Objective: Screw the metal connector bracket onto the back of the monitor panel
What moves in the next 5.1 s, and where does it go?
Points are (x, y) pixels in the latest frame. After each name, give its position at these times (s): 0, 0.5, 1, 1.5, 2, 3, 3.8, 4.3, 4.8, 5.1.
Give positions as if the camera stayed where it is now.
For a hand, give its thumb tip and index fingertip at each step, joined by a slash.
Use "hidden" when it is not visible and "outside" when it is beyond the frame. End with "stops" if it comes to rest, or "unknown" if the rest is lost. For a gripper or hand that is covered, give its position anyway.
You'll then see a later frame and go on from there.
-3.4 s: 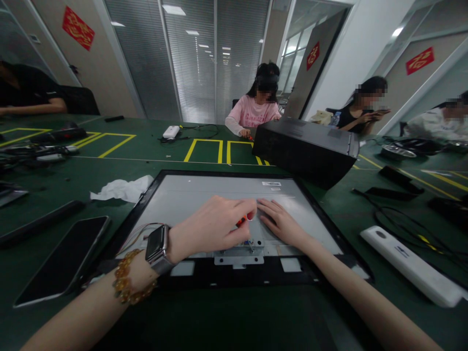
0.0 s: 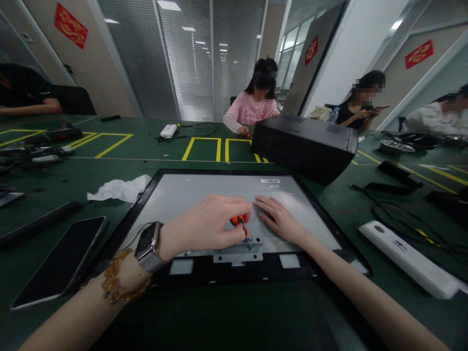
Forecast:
orange and black screwdriver: (241, 223) (240, 225) (243, 219) (243, 215) (245, 215) (248, 213) (250, 212) (251, 212) (249, 217) (249, 218)
left hand: (239, 227)/(242, 229) (250, 218)/(240, 224) (240, 218)/(247, 217) (244, 217)/(247, 214) (243, 217)/(248, 214) (247, 213)/(251, 213) (254, 208)/(252, 209) (254, 212)/(254, 211) (252, 217)/(250, 220) (247, 219)/(252, 218)

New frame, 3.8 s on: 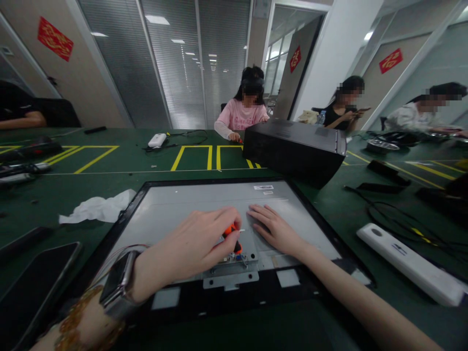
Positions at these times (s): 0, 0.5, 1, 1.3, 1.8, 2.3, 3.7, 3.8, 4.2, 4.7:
orange and black screwdriver: (234, 239) (234, 240) (231, 248) (231, 250) (234, 247) (235, 248) (234, 249) (234, 249) (235, 251) (230, 254)
left hand: (238, 233)/(238, 233) (238, 240)/(239, 237) (235, 249)/(233, 252) (228, 252)/(235, 249) (242, 249)/(237, 238) (237, 249)/(241, 242) (242, 246)/(238, 247) (239, 245)/(240, 243) (236, 251)/(241, 243) (233, 253)/(238, 252)

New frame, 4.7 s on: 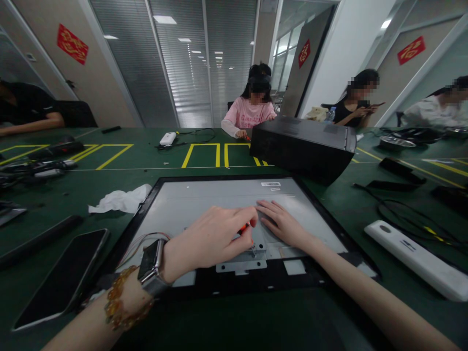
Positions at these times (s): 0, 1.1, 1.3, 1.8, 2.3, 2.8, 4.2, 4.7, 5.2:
left hand: (249, 231)/(252, 231) (257, 232)/(253, 230) (247, 234)/(254, 229) (252, 230)/(256, 226) (245, 239)/(260, 227) (250, 233)/(247, 225) (246, 238)/(252, 231) (260, 245)/(246, 239) (248, 227)/(250, 224)

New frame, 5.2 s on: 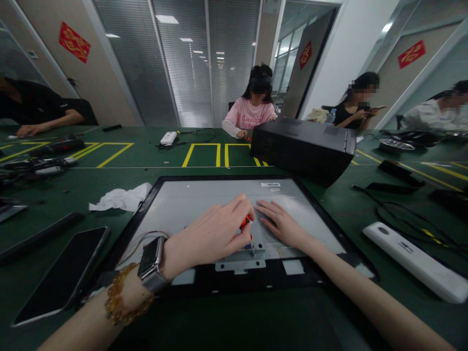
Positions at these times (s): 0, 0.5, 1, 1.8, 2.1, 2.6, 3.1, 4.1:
left hand: (248, 226)/(251, 223) (244, 227)/(246, 224) (259, 239)/(253, 228) (261, 240)/(263, 234) (246, 239)/(252, 232) (253, 235)/(247, 229) (268, 246)/(239, 232) (256, 232)/(251, 226)

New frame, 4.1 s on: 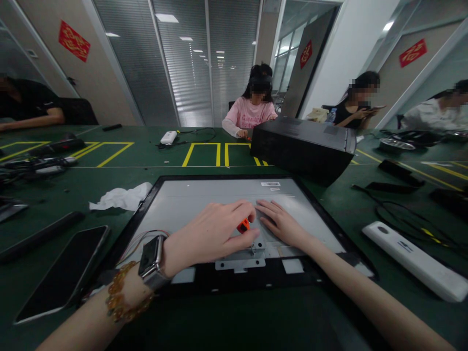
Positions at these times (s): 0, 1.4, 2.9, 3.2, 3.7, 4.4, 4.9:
left hand: (255, 230)/(251, 225) (244, 228)/(249, 227) (261, 234)/(249, 240) (262, 233)/(255, 243) (242, 235)/(251, 230) (243, 230)/(242, 229) (247, 232)/(248, 221)

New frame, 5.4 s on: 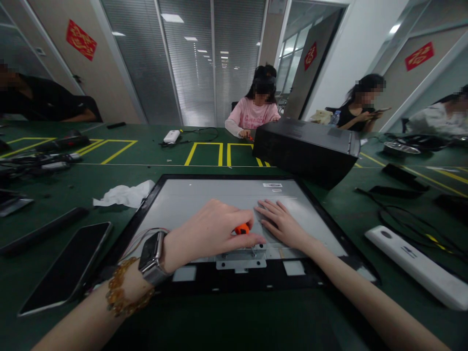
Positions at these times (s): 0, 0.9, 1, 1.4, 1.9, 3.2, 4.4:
orange and black screwdriver: (244, 232) (245, 233) (246, 232) (249, 232) (255, 239) (249, 239) (251, 235)
left hand: (263, 240)/(246, 235) (260, 232)/(251, 229) (256, 227)/(249, 226) (254, 235)/(257, 227) (254, 242)/(257, 240) (262, 242)/(250, 234) (259, 232)/(253, 228)

